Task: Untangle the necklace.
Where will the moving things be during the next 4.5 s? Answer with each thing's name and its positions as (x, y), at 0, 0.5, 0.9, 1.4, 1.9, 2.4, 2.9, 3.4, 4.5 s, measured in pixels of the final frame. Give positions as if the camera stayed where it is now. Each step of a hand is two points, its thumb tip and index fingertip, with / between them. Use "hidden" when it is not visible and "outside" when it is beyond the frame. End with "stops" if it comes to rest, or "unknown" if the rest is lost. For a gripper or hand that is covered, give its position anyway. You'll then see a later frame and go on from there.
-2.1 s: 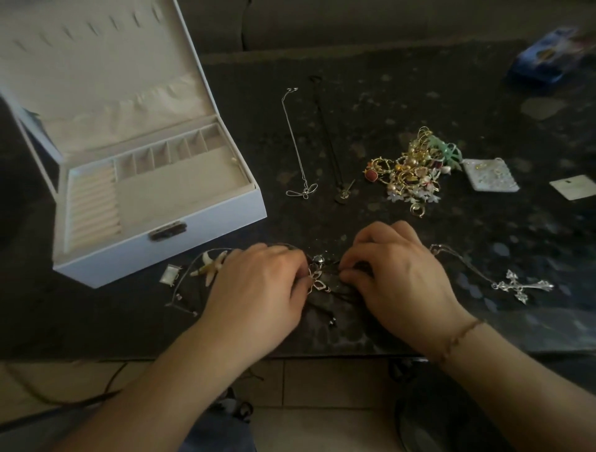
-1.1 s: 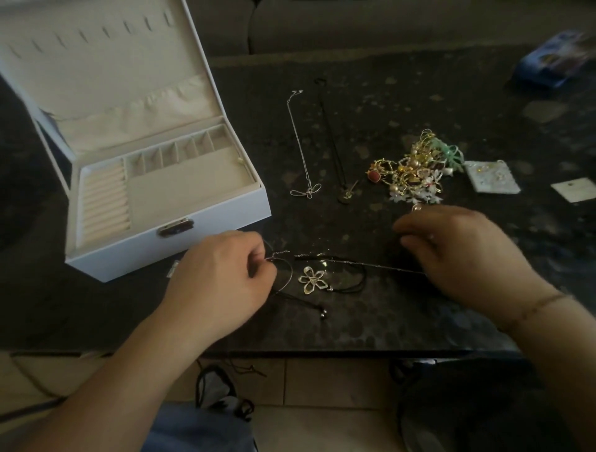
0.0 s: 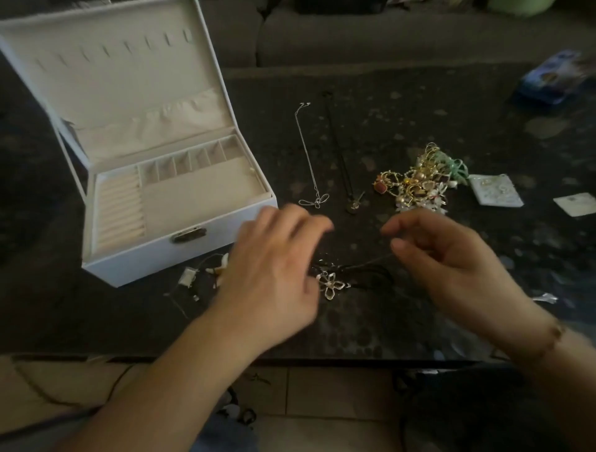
silver chain necklace with cross pendant: (544, 298) (474, 278) (474, 285) (449, 240) (468, 262) (450, 283) (465, 279) (472, 291) (489, 294)
left hand: (309, 272)/(323, 225) (319, 255)/(320, 256) (280, 254)/(261, 253) (451, 255)/(475, 285) (369, 203)/(386, 211) (406, 216)/(427, 231) (434, 226)/(439, 239) (444, 241)/(434, 256) (448, 245)/(427, 262)
right hand: (391, 242)/(379, 236) (487, 227)/(485, 217) (498, 236)/(484, 232) (453, 291)/(446, 279) (425, 316)/(415, 308) (440, 223)/(438, 217) (459, 238)/(459, 235) (454, 244)/(448, 247) (491, 260)/(459, 219)

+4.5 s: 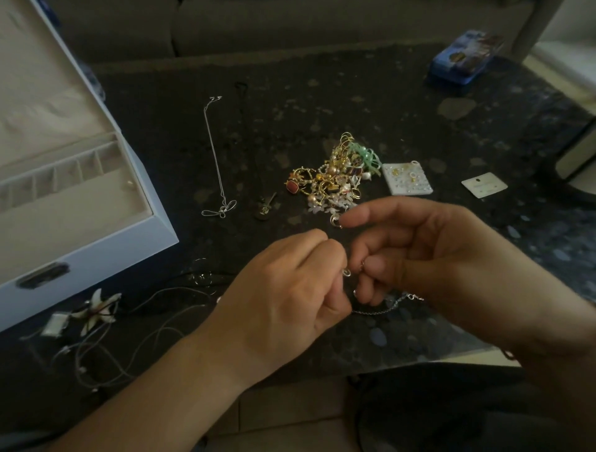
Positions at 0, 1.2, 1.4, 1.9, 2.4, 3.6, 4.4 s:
silver chain necklace with cross pendant: (377, 306) (369, 302) (368, 303) (368, 303) (364, 303) (314, 56) (275, 163)
left hand: (334, 255)/(319, 275) (335, 262)/(323, 278) (333, 261)/(323, 274) (336, 264)/(329, 276) (328, 256)/(320, 271) outside (259, 71)/(262, 75)
right hand: (367, 273)/(337, 227) (348, 272)/(348, 215) (344, 274)/(341, 219) (348, 269)/(344, 220) (346, 275)/(347, 237) (312, 209)/(314, 233) (284, 203)/(283, 176)

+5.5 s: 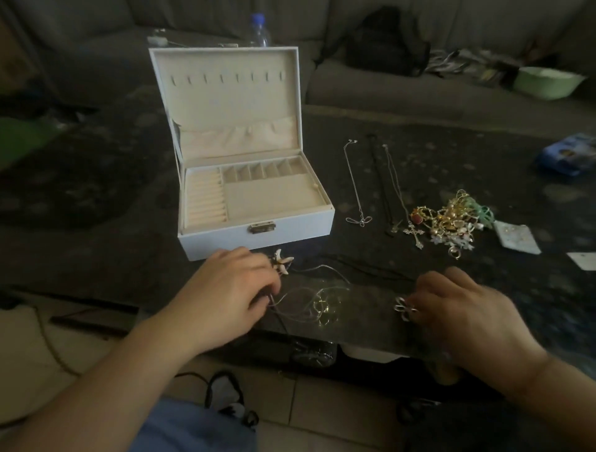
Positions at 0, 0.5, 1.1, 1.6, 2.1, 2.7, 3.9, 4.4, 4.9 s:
black cord necklace with flower pendant: (403, 307) (437, 343) hidden hidden hidden (331, 249) (341, 235) stops
dark cord necklace with beads and metal pendant: (277, 312) (259, 289) (259, 289) (259, 289) (259, 289) hidden hidden hidden (254, 314)
left hand: (273, 305)/(280, 296) (195, 218)/(209, 223) unknown
right hand: (431, 347)/(418, 318) (435, 373)/(457, 361) unknown

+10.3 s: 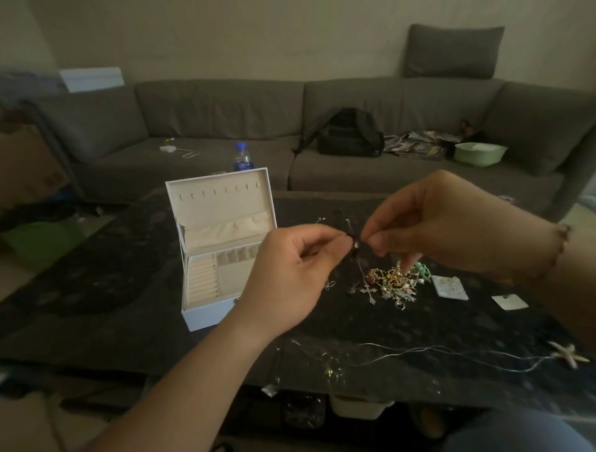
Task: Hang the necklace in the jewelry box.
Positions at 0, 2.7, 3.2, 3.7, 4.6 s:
dark cord necklace with beads and metal pendant: (277, 359) hidden hidden hidden (188, 206)

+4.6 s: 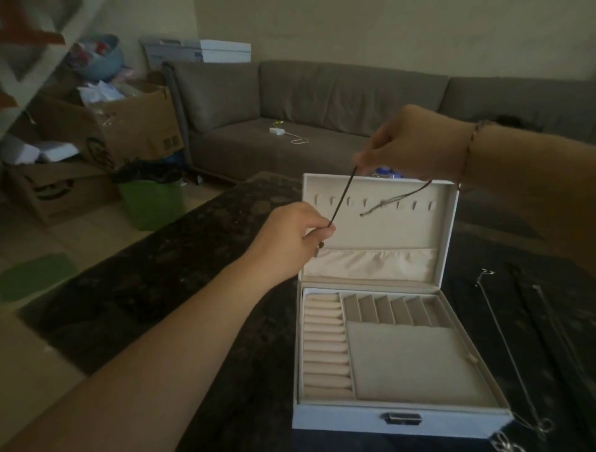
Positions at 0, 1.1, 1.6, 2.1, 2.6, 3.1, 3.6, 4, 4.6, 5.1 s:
dark cord necklace with beads and metal pendant: (332, 219) (342, 227) (353, 221) (332, 236) (335, 241) (341, 265) (349, 213) (336, 214) (339, 234) (334, 291)
left hand: (330, 226)/(333, 223) (325, 231)/(341, 231) (321, 231)/(334, 223) (320, 224)/(308, 206) (313, 230)/(312, 215) (318, 230)/(288, 181) (343, 211)/(354, 213) (324, 208)/(322, 214) (325, 216)/(322, 228) (336, 287)/(346, 295)
right hand: (348, 153)/(358, 171) (354, 154)/(363, 164) (353, 175)/(375, 188) (360, 157)/(369, 174) (358, 175)/(370, 192) (348, 194)/(355, 207) (380, 190)/(383, 205) (361, 206)/(368, 224) (353, 236)/(364, 258) (338, 301)/(335, 329)

